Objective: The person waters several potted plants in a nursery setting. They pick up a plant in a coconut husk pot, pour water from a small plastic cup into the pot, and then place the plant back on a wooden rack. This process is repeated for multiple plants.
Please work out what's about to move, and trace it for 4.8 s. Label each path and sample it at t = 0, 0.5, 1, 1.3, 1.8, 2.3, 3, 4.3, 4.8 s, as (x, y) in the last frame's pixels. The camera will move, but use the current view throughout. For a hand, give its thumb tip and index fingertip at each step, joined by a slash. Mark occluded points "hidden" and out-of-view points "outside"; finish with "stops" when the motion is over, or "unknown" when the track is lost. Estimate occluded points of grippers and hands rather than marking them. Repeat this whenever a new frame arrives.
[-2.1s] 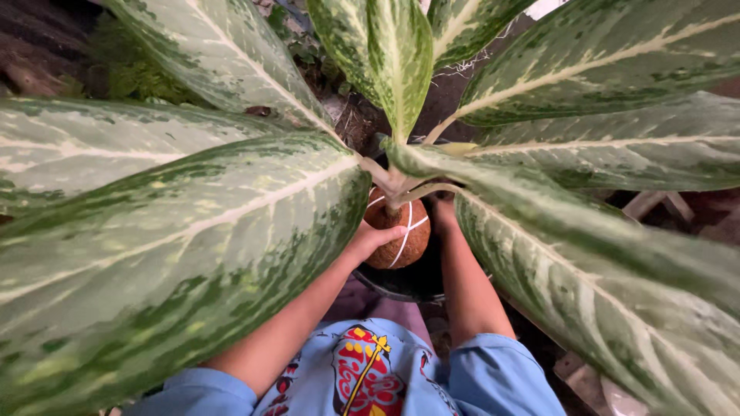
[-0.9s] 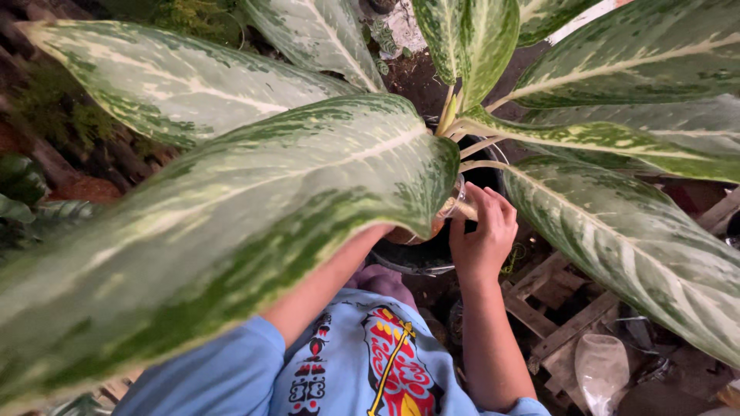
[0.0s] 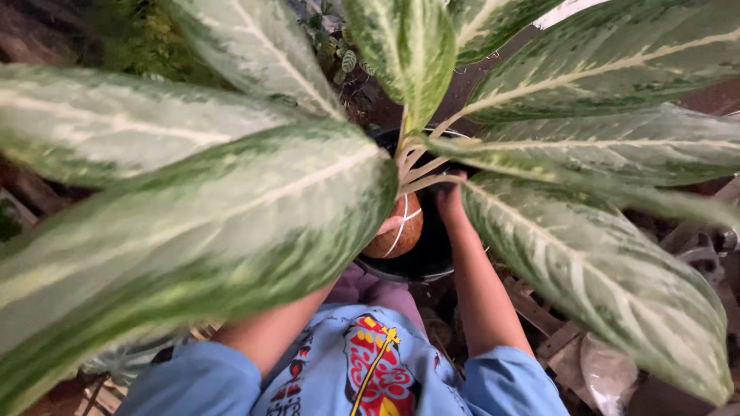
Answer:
small clear plastic cup: (435, 205) (438, 193) (440, 183) (431, 202) (423, 210) (426, 215) hidden (420, 205) (417, 209)
right hand: (433, 175)/(443, 161) (419, 164)/(429, 152) (433, 191)/(443, 170) (438, 214)/(445, 188) (432, 224)/(439, 200) (436, 225)/(434, 199) (427, 157)/(423, 148) (433, 214)/(438, 192) (431, 224)/(435, 199)

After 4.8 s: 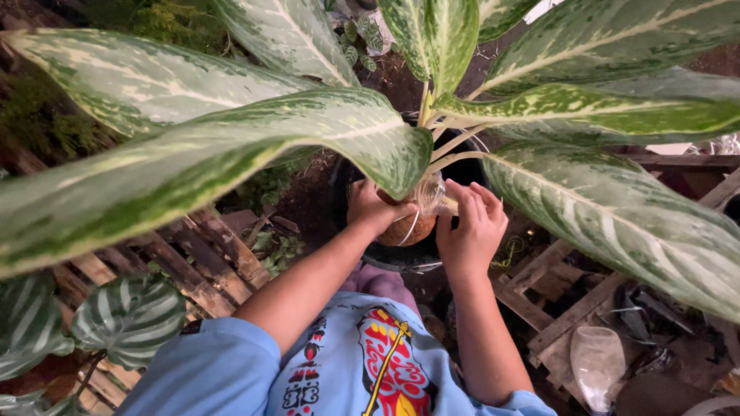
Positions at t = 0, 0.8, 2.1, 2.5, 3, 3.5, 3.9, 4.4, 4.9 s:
variegated plant in coconut husk ball pot: (422, 158) (402, 168) (412, 164) (420, 156) (420, 159) (420, 160) (423, 157) (421, 161) (402, 169)
small clear plastic cup: (432, 194) hidden (440, 185) (436, 192) (436, 200) (434, 207) (435, 210) (457, 192) hidden
left hand: (415, 211)/(384, 176) (410, 209)/(381, 173) (416, 208)/(398, 163) (416, 207)/(397, 162) (415, 206)/(396, 159) (413, 209)/(392, 159) (415, 213)/(394, 163) (415, 211)/(394, 159) (414, 208)/(379, 165)
right hand: (446, 209)/(450, 183) (431, 171)/(432, 161) (445, 193)/(455, 167) (446, 202)/(451, 176) (443, 219)/(451, 186) (436, 220)/(444, 188) (433, 219)/(440, 183) (461, 205)/(472, 181) (426, 179)/(442, 170)

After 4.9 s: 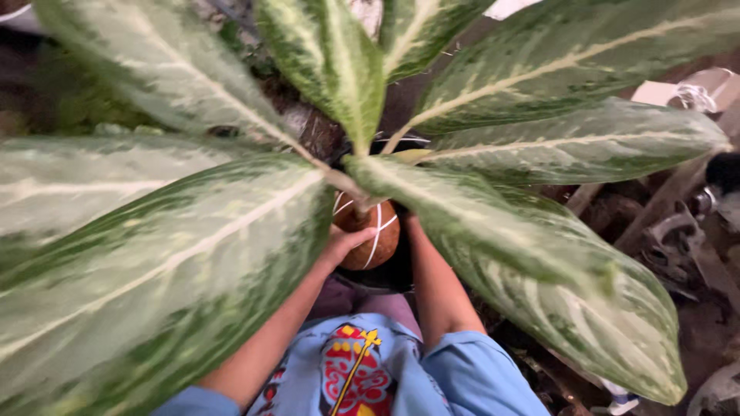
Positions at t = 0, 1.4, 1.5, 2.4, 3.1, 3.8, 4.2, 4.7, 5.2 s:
variegated plant in coconut husk ball pot: (360, 191) (371, 181) (372, 176) (371, 193) (376, 184) (356, 199) (368, 208) (373, 222) (338, 240)
left hand: (375, 231)/(337, 188) (374, 226)/(347, 180) (375, 226)/(347, 181) (364, 236)/(335, 194) (371, 242)/(342, 200) (394, 255)/(331, 215) (406, 274)/(335, 230) (401, 280)/(332, 203) (367, 262)/(317, 213)
right hand: (394, 190)/(410, 179) (393, 241)/(399, 216) (393, 244)/(399, 217) (386, 244)/(388, 210) (403, 217)/(402, 206) (398, 217)/(358, 209) (389, 218)/(358, 205) (382, 220)/(341, 212) (375, 218)/(374, 206)

